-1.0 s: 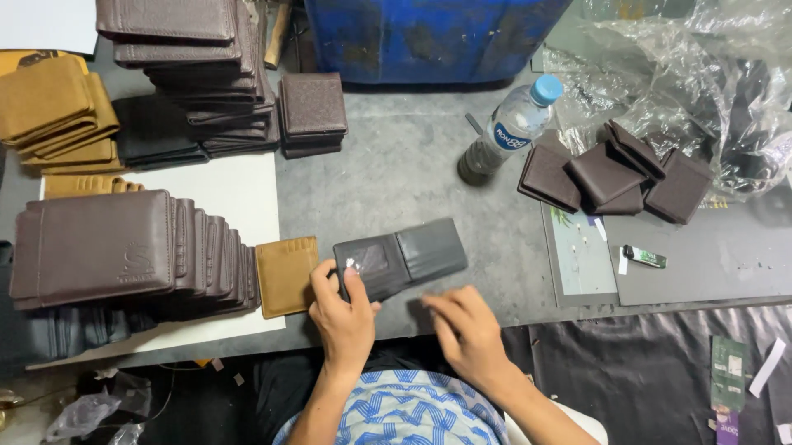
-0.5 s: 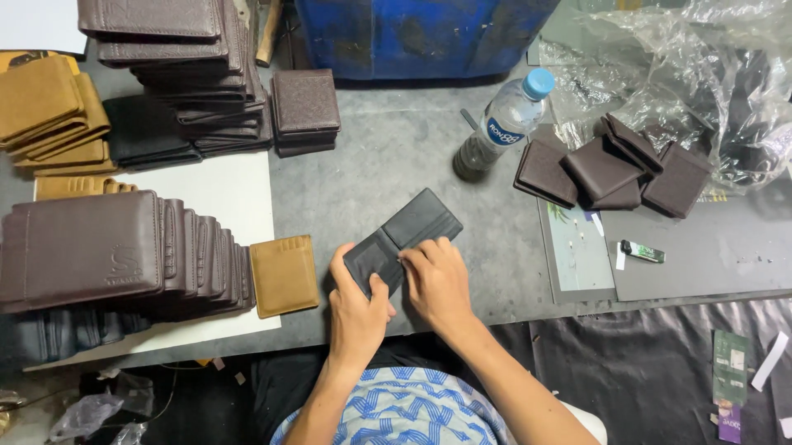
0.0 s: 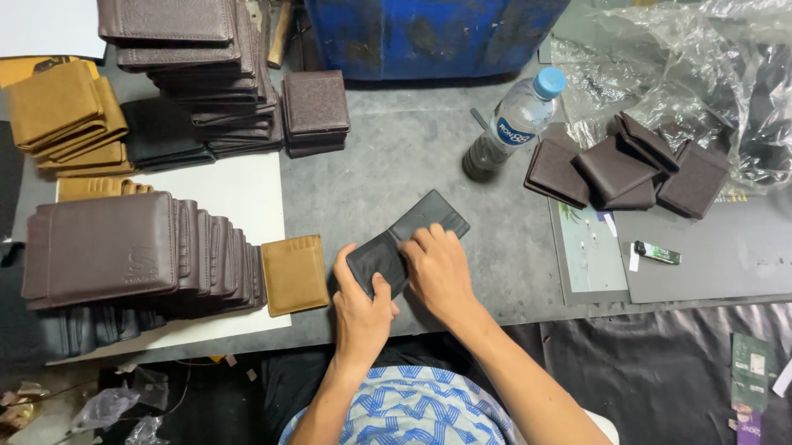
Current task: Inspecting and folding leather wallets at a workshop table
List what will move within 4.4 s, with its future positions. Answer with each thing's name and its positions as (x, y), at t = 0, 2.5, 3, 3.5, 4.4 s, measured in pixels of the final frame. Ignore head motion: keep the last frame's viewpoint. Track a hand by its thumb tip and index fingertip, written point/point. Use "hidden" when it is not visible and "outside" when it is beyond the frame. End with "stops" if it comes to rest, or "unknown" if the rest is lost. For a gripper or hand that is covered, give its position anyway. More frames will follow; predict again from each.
black leather wallet: (401, 245) (405, 254) (390, 186) (418, 218) (411, 239)
plastic bottle with blue cap: (511, 126) (429, 231) (415, 187) (431, 160) (497, 157)
small grey-brown rubbing pad: hidden (491, 231) (433, 111) hidden hidden
left hand: (379, 279)/(359, 250) (429, 264)/(380, 223) (376, 146)/(363, 108) (399, 170)/(387, 131) (391, 248)/(388, 246)
right hand: (407, 253)/(404, 251) (490, 209)/(490, 199) (440, 93)/(440, 85) (470, 119)/(467, 109) (554, 131)/(573, 116)

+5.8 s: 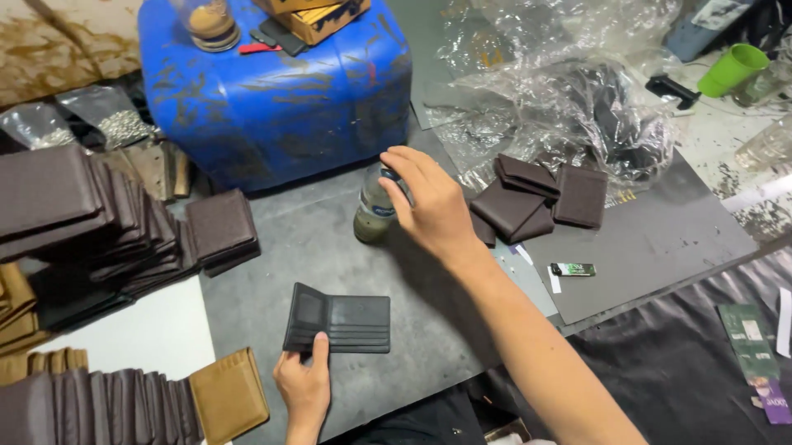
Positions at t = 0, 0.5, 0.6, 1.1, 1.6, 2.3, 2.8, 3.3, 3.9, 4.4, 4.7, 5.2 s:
black leather wallet: (337, 321) (345, 340) (349, 348) (350, 354) (354, 341) (348, 351) stops
small grey-brown rubbing pad: hidden (386, 142) (442, 178) hidden hidden hidden hidden hidden hidden hidden hidden hidden
left hand: (319, 338)/(312, 340) (319, 356)/(297, 320) (330, 369)/(281, 322) (355, 388)/(317, 341) stops
right hand: (386, 178)/(385, 157) (409, 163)/(386, 139) (457, 188)/(454, 159) (389, 335)/(379, 319) (357, 356)/(347, 334) (374, 333)/(360, 318) (389, 356)/(375, 343) (381, 349)/(373, 340) (368, 391)/(363, 372) (406, 346)/(395, 339) (375, 379)/(364, 368) (377, 366)/(364, 357)

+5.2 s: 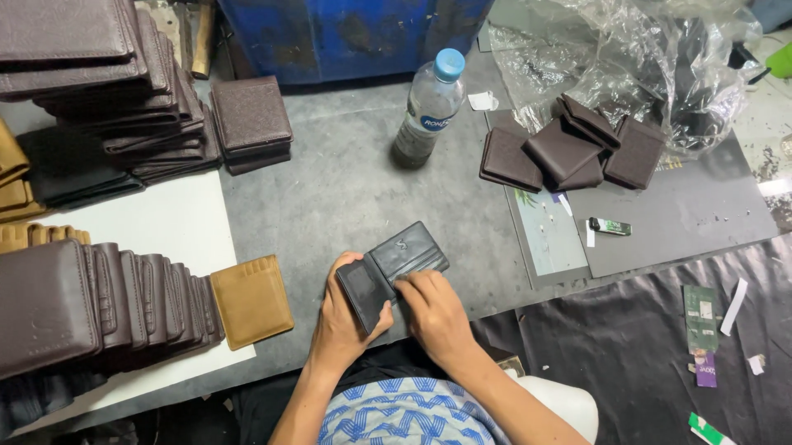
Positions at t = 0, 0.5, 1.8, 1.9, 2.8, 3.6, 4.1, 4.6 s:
left hand: (386, 303)/(355, 259) (388, 304)/(357, 260) (392, 305)/(351, 263) (393, 304)/(352, 262) (384, 323)/(335, 274) (346, 315)/(342, 330) (344, 308)/(350, 315) (345, 308)/(350, 325)
right hand: (413, 291)/(399, 281) (449, 258)/(436, 247) (407, 309)/(398, 298) (429, 285)/(421, 274) (451, 253)/(442, 244) (383, 343)/(371, 334) (406, 306)/(392, 298) (406, 293)/(394, 282)

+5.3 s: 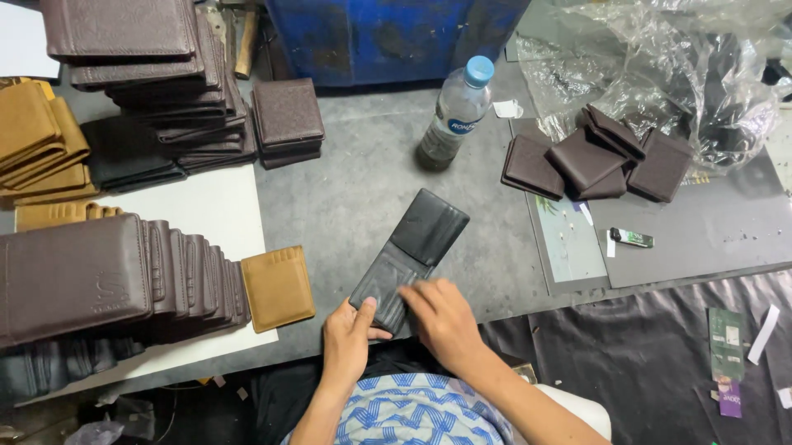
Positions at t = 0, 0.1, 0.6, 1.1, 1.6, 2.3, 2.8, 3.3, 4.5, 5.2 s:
black leather wallet: (408, 260) (403, 265) (404, 255) (406, 255) (405, 254) (396, 260) (386, 274) (385, 262) (376, 250) (379, 249)
left hand: (370, 298)/(379, 305) (372, 301)/(381, 305) (375, 307)/(375, 313) (376, 306)/(383, 302) (311, 298)/(371, 287) (345, 292)/(361, 277) (375, 302)/(366, 282) (375, 299)/(365, 278) (358, 275)/(350, 253) (361, 274)/(350, 253)
right hand: (421, 301)/(402, 286) (425, 287)/(413, 268) (408, 267)/(398, 254) (397, 265)/(378, 254) (361, 310)/(347, 296) (382, 330)/(359, 330) (422, 296)/(409, 285) (388, 301)/(377, 297) (428, 302)/(416, 290) (440, 318)/(421, 317)

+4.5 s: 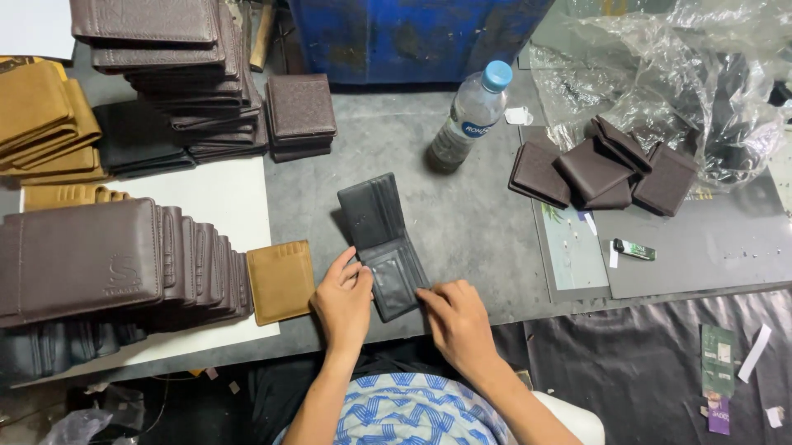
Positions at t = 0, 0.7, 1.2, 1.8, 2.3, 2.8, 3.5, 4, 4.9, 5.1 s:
black leather wallet: (382, 247) (384, 247) (383, 249) (417, 280) (394, 286) (383, 285) (413, 283) (367, 282) (371, 270) (360, 245)
small grey-brown rubbing pad: hidden hidden hidden (477, 300) (438, 282) (414, 272) (413, 312) hidden hidden hidden
left hand: (363, 271)/(355, 250) (366, 271)/(355, 249) (366, 273)/(355, 250) (374, 283)/(389, 278) (358, 278)/(387, 245) (341, 274)/(386, 235) (430, 316)/(404, 239) (375, 291)/(369, 232) (335, 296)/(334, 275) (279, 331)/(273, 288)
right hand: (432, 302)/(420, 289) (442, 319)/(423, 316) (415, 263)/(403, 256) (485, 298)/(477, 289) (444, 286)/(436, 277) (427, 282)/(416, 269) (434, 318)/(412, 315) (443, 322)/(426, 323) (389, 289)/(378, 286) (378, 263)/(372, 263)

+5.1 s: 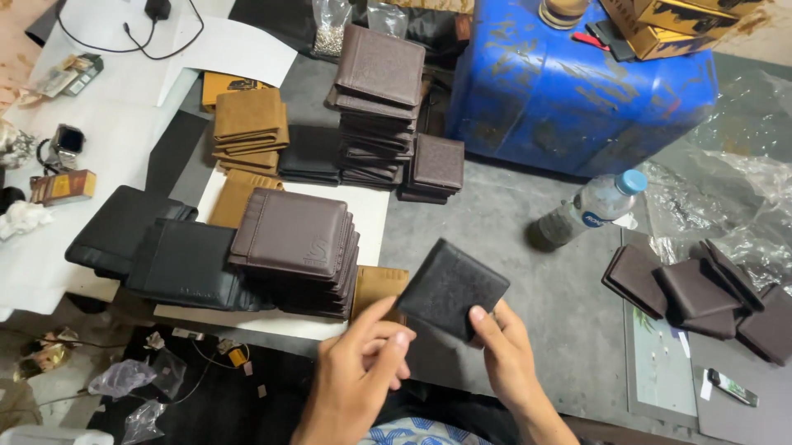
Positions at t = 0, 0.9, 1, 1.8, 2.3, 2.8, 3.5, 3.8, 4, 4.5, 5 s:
black leather wallet: (453, 289) (280, 91) (271, 94) (310, 129) stops
dark brown leather wallet: (697, 290) (697, 290) (697, 290) (697, 290) (697, 290) (697, 290) (697, 290) (696, 286) (695, 288) (609, 347) (508, 336)
small grey-brown rubbing pad: hidden hidden hidden (445, 235) (503, 315) (545, 374) (676, 373) (673, 342) (671, 340) (600, 419) (552, 408)
left hand: (400, 335)/(398, 299) (243, 85)/(268, 55) (237, 91)/(258, 80) (290, 121)/(272, 143) (282, 94)/(279, 87) (421, 305)/(443, 297) (603, 335)/(612, 338) (589, 338)/(597, 342) (589, 338)/(598, 342) (572, 313)/(582, 323) (490, 301)/(506, 280)
right hand: (477, 308)/(468, 308) (280, 93)/(293, 81) (271, 89)/(278, 77) (410, 226)/(415, 242) (504, 294)/(493, 302) (523, 352)/(514, 359) (687, 349)/(670, 341) (692, 305)/(665, 313) (690, 311)/(674, 317) (603, 386)/(607, 407) (534, 391)/(533, 384)

